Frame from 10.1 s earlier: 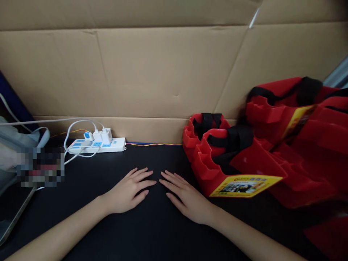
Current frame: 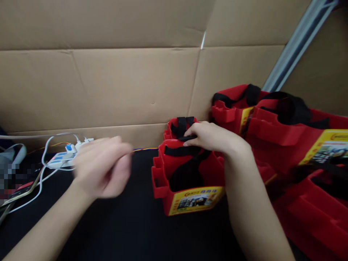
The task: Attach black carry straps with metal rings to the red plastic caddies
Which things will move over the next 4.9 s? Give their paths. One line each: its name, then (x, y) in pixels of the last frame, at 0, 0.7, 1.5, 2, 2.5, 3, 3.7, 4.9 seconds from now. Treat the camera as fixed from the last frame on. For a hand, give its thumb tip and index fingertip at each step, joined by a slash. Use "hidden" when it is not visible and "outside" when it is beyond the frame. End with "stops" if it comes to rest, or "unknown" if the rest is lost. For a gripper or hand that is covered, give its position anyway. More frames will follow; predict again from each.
small red plastic caddy: (190, 178) (150, 181) (139, 193) stops
black strap with metal rings: (188, 154) (163, 150) (121, 121) (137, 137) (144, 149) (138, 139) (131, 149) (140, 146)
left hand: (137, 147)/(137, 151) (148, 186)/(149, 168) (110, 115)/(119, 126) (141, 135)/(141, 137) (139, 150)/(130, 158) (133, 146)/(133, 145) (140, 138)/(144, 143) (136, 146)/(141, 146)
right hand: (187, 142)/(186, 140) (156, 130)/(150, 126) (151, 122)/(151, 119) (145, 148)/(137, 118) (144, 125)/(144, 125) (142, 144)/(133, 128) (134, 143)/(128, 120) (144, 146)/(142, 141)

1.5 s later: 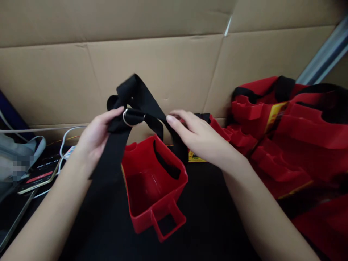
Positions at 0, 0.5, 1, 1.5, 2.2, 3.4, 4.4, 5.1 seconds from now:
black strap with metal rings: (136, 116) (153, 133) (160, 146) (154, 135) (147, 145) (155, 142) (156, 132) (151, 137)
left hand: (125, 109)/(133, 121) (158, 131)/(156, 134) (157, 146)/(145, 154) (150, 142)/(148, 142) (157, 134)/(161, 139) (151, 142)/(156, 143) (140, 133)/(141, 138) (141, 138)/(140, 145)
right hand: (169, 117)/(166, 115) (162, 145)/(153, 113) (161, 120)/(159, 121) (160, 141)/(149, 124) (151, 139)/(144, 115) (160, 143)/(157, 137) (175, 130)/(182, 131) (158, 143)/(165, 143)

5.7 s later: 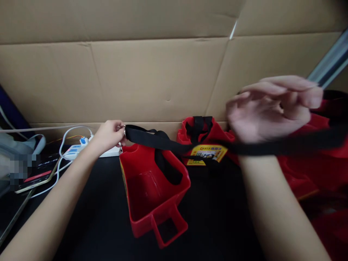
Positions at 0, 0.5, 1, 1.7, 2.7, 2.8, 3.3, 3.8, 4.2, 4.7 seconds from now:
small red plastic caddy: (155, 192) (155, 192) (155, 192) (175, 181) (176, 181) (176, 181) (176, 181) (180, 185) (180, 185) (185, 184)
black strap with metal rings: (163, 141) (159, 150) (161, 157) (141, 143) (140, 142) (136, 153) (222, 144) (195, 180) (157, 145) (139, 183)
left hand: (125, 132)/(128, 133) (149, 137)/(151, 141) (147, 143)/(145, 151) (124, 136)/(116, 137) (122, 138)/(115, 135) (112, 133)/(107, 131) (123, 161)/(120, 162) (187, 162)/(178, 176) (138, 135)/(137, 137) (192, 162)/(199, 160)
right hand: (195, 121)/(187, 115) (156, 142)/(154, 129) (164, 144)/(165, 148) (197, 120)/(200, 101) (191, 120)/(191, 120) (213, 106)/(214, 107) unknown

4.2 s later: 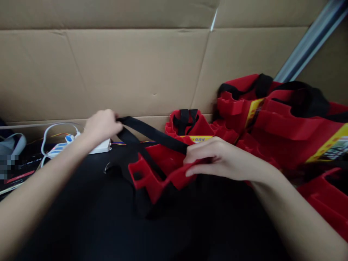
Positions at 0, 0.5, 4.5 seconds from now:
small red plastic caddy: (163, 173) (168, 171) (175, 171)
black strap with metal rings: (144, 138) (125, 175) (81, 202)
left hand: (124, 128)/(123, 131) (176, 151)/(182, 150) (60, 218)/(69, 196)
right hand: (188, 172)/(190, 172) (171, 162)/(172, 162) (166, 145)/(166, 142)

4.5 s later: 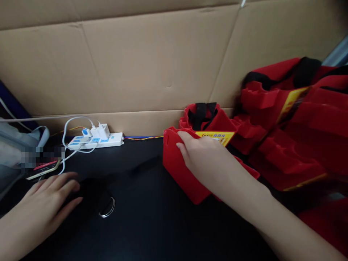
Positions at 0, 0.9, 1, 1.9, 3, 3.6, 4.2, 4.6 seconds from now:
small red plastic caddy: (193, 168) (183, 170) (190, 172) (154, 148) (127, 128) stops
black strap with metal rings: (98, 192) (92, 152) (94, 152) (81, 159) stops
small red plastic caddy: (207, 125) (207, 125) (207, 125) (207, 125) (207, 125) (183, 176) stops
black strap with metal rings: (202, 114) (202, 114) (202, 114) (202, 114) (202, 114) (178, 143) (183, 130) (176, 137)
left hand: (81, 205)/(88, 185) (92, 145)/(100, 141) (100, 151)/(108, 140) (121, 142)/(123, 125) (125, 163)/(130, 159) (175, 159)/(178, 149) (172, 102)/(170, 93) (170, 111)/(166, 94)
right hand: (184, 141)/(183, 138) (180, 150)/(161, 134) (178, 147)/(160, 129) (165, 156)/(164, 155) (176, 131)/(178, 119) (182, 191)/(179, 187) (204, 107)/(201, 112) (212, 112)/(210, 102)

